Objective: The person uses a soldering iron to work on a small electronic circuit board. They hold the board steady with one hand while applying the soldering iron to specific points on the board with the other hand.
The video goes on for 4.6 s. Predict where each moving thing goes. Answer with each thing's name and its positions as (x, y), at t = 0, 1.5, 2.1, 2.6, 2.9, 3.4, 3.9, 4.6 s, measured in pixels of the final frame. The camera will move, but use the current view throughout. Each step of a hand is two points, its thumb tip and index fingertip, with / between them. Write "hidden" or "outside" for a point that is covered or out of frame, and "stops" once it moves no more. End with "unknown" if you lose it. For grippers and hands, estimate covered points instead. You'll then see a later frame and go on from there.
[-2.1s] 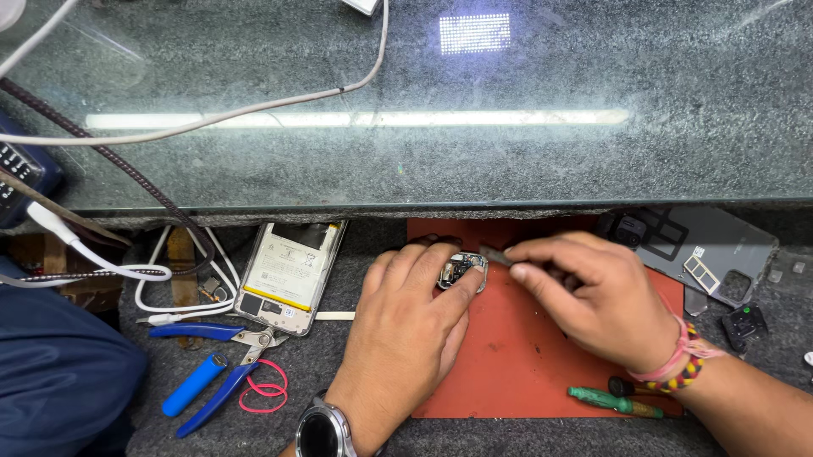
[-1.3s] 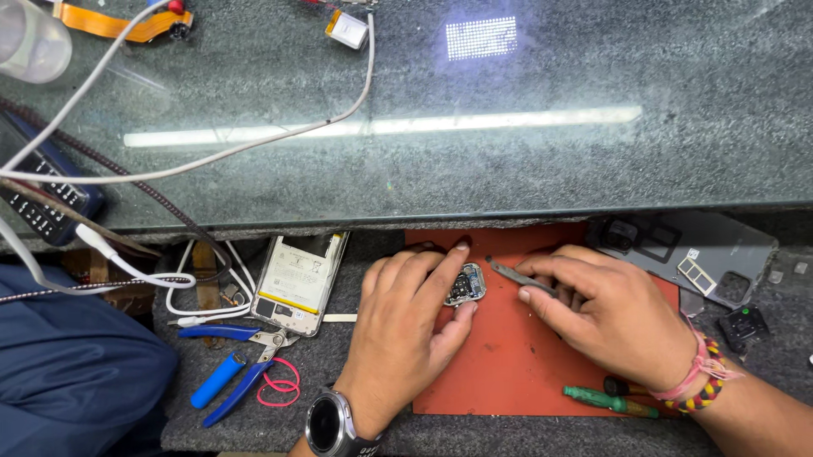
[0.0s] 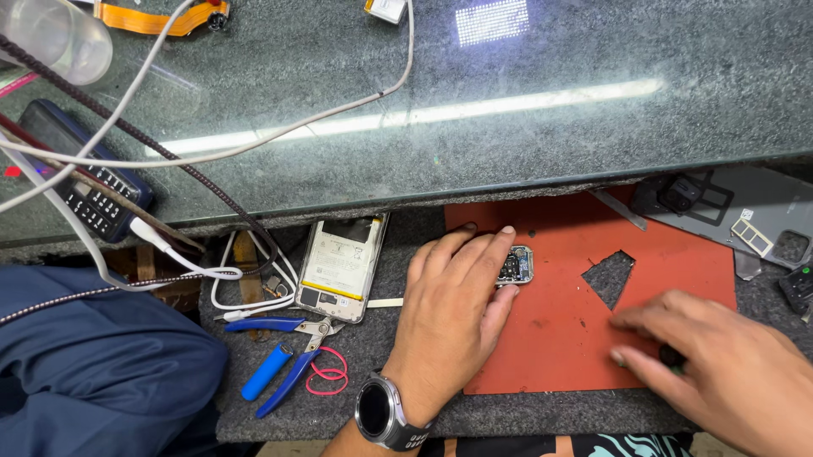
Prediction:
gold precision screwdriver: (672, 357) (657, 280) (608, 281) (569, 304) (563, 304) (586, 303) (674, 317) (683, 284)
black soldering iron: hidden hidden hidden hidden hidden (54, 347) (54, 347) (253, 445)
left hand: (512, 294)/(508, 228) (518, 292)/(505, 252) (513, 287)/(501, 254) (510, 291)/(495, 243) (509, 288)/(496, 244) (511, 295)/(498, 248) outside/(70, 256) (268, 358)/(252, 333)
right hand: (626, 361)/(626, 327) (602, 296)/(626, 284) (549, 280)/(570, 274) (532, 275)/(520, 256) (529, 277)/(516, 252) (548, 272)/(539, 253) (704, 308)/(674, 283) (620, 455)/(595, 426)

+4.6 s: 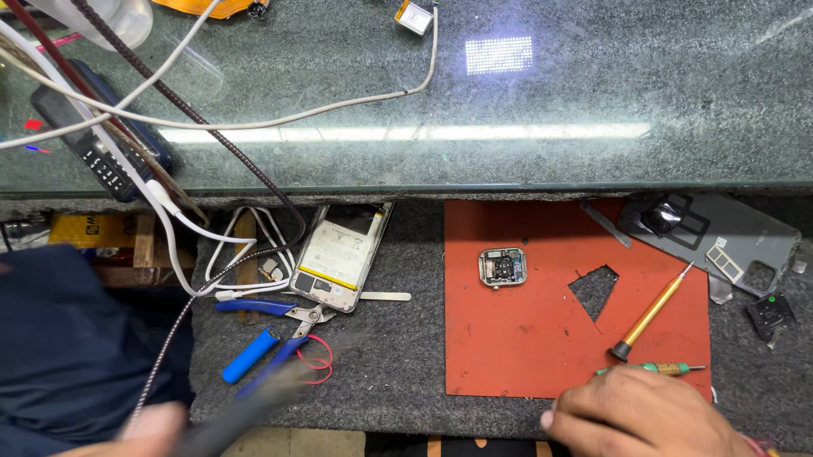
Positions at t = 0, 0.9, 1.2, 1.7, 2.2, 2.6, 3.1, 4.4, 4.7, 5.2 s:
black soldering iron: (235, 416) (739, 372) (719, 342) (713, 330) (700, 326) (707, 325) (713, 319) (669, 349) (616, 354) (709, 410)
small silver battery: (413, 18) (413, 18) (418, 38) (429, 76) (442, 121) (448, 144) (541, 346) (520, 413) hidden hidden
white lead with red clip: (152, 79) (152, 79) (152, 79) (213, 73) (220, 73) (240, 82) (338, 175) (348, 214) (352, 236) (370, 259)
white lead with bare metal clip: (267, 123) (267, 123) (267, 123) (248, 119) (410, 170) (239, 208) (268, 271) (287, 299) (252, 322) (268, 273)
left hand: (258, 332)/(245, 306) (439, 201)/(439, 153) (459, 51)/(435, 32) (408, 22)/(395, 18) (360, 108)/(376, 56) (439, 145)/(434, 134) (517, 361)/(516, 338) (504, 435)/(489, 395) (498, 429)/(505, 420) (497, 446)/(509, 455)
right hand: (588, 453)/(566, 424) (600, 378)/(666, 391) (587, 374)/(636, 355) (585, 368)/(641, 357) (580, 360)/(634, 351) (582, 358)/(637, 351) (557, 374)/(616, 368) (543, 388)/(600, 400) (539, 419)/(563, 411) (599, 438)/(565, 432)

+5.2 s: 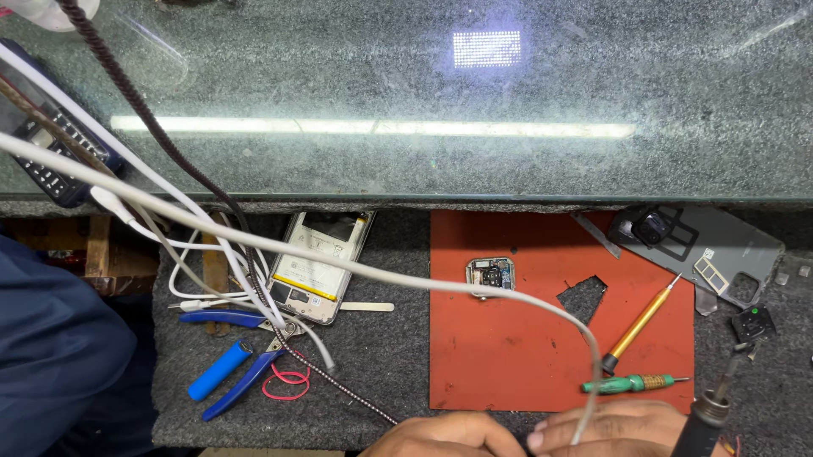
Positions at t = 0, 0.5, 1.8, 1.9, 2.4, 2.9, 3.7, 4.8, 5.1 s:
black soldering iron: (700, 429) (719, 429) (711, 402) (713, 404) (701, 407) (660, 369) (626, 379) (643, 365) (650, 358)
small silver battery: hidden hidden (510, 452) (509, 453) (501, 450) (499, 442) (505, 438) (510, 420) (517, 426)
white lead with red clip: (356, 268) (361, 307) (365, 259) (365, 238) (364, 263) (342, 276) (265, 380) (261, 191) (261, 191)
left hand: outside outside outside/(523, 421) outside/(523, 420) outside/(518, 417) (515, 447)/(531, 426) (512, 456)/(523, 434) (517, 431)/(514, 409) (519, 455)/(535, 407)
right hand: outside/(555, 450) (638, 450)/outside (591, 449)/(628, 453) outside (581, 449)/(574, 431) (563, 436)/(621, 434) (571, 429)/(614, 453) (540, 408)/(601, 419) (548, 405)/(606, 410)

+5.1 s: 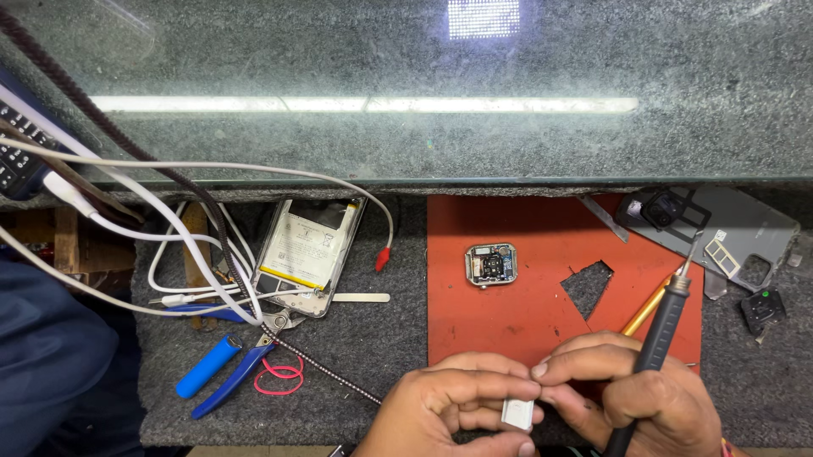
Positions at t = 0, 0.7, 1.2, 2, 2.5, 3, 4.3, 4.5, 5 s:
open smartwatch with circuit board: (490, 264) (488, 264) (494, 280) (500, 310) (508, 321) stops
black soldering iron: (657, 340) (629, 316) (668, 319) (678, 358) (641, 388) (624, 403) (630, 397) (630, 399) (638, 385)
small silver battery: (517, 413) (480, 298) (488, 316) (484, 308) (496, 315) (501, 325) (509, 342) (506, 336) (508, 344)
left hand: (520, 442)/(536, 392) (476, 309)/(480, 287) (489, 333)/(486, 307) (479, 320)/(475, 307) (494, 330)/(491, 313) (497, 338)/(494, 322) (510, 352)/(495, 348) (510, 349)/(494, 346) (511, 354)/(494, 353)
right hand: (549, 390)/(610, 395) (552, 373)/(597, 365) (767, 422)/(670, 333) (648, 351)/(677, 346) (627, 389)/(644, 378) (599, 394)/(615, 396) (603, 386)/(621, 383) (596, 386)/(616, 383) (606, 377)/(626, 358)

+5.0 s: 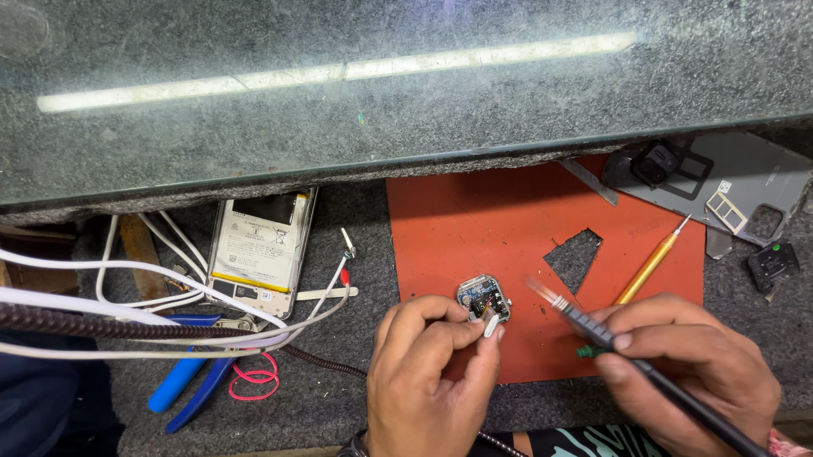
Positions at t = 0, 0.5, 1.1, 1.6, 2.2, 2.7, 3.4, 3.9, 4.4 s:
open smartwatch with circuit board: (484, 300) (474, 284) (464, 270) (469, 257) (461, 242) (455, 236) (467, 247) stops
black soldering iron: (635, 362) (589, 337) (658, 333) (611, 356) (585, 344) (581, 338) (626, 321) (629, 322) (618, 318)
small silver battery: (490, 326) (476, 312) (486, 302) (483, 291) (487, 291) (491, 288) (528, 337) (512, 326) (467, 290)
left hand: (494, 337)/(475, 338) (487, 317)/(473, 314) (490, 316)/(469, 311) (489, 303)/(472, 301) (492, 301)/(473, 298) (496, 298)/(477, 297) (525, 348)/(508, 333) (512, 338)/(512, 310) (479, 307)/(459, 271)
right hand: (600, 354)/(621, 333) (549, 349)/(550, 332) (666, 343)/(609, 305) (565, 348)/(585, 334) (546, 337)/(565, 325) (544, 339)/(569, 324) (561, 334)/(605, 319) (575, 335)/(610, 325) (573, 316)/(581, 301)

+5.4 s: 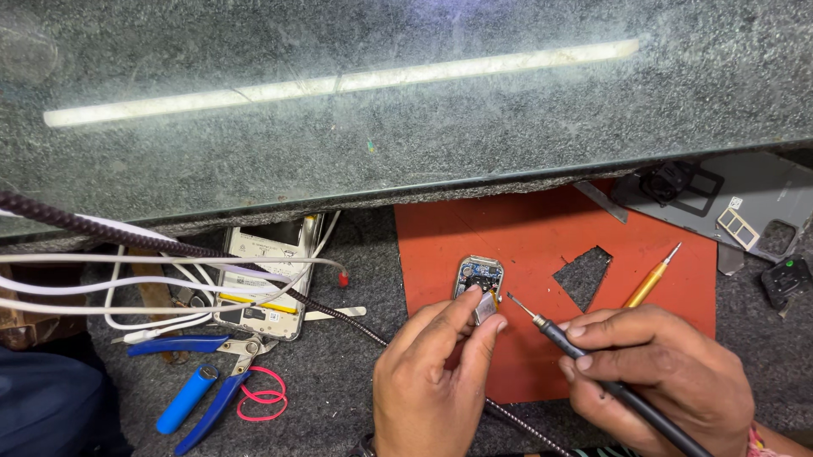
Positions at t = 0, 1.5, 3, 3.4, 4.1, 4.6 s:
black soldering iron: (607, 380) (687, 324) (545, 316) (555, 314) (597, 326) (593, 329)
small silver battery: (485, 306) (568, 327) (449, 322) (456, 323) (418, 278) (413, 273)
left hand: (497, 322)/(476, 291) (586, 346)/(565, 320) (457, 335)/(437, 297) (461, 338)/(436, 299) (416, 296)/(415, 268) (411, 297)/(410, 283)
right hand: (569, 371)/(589, 357) (618, 329)/(623, 321) (486, 330)/(510, 315) (493, 317)/(528, 312) (567, 315)/(547, 281) (551, 312)/(557, 289)

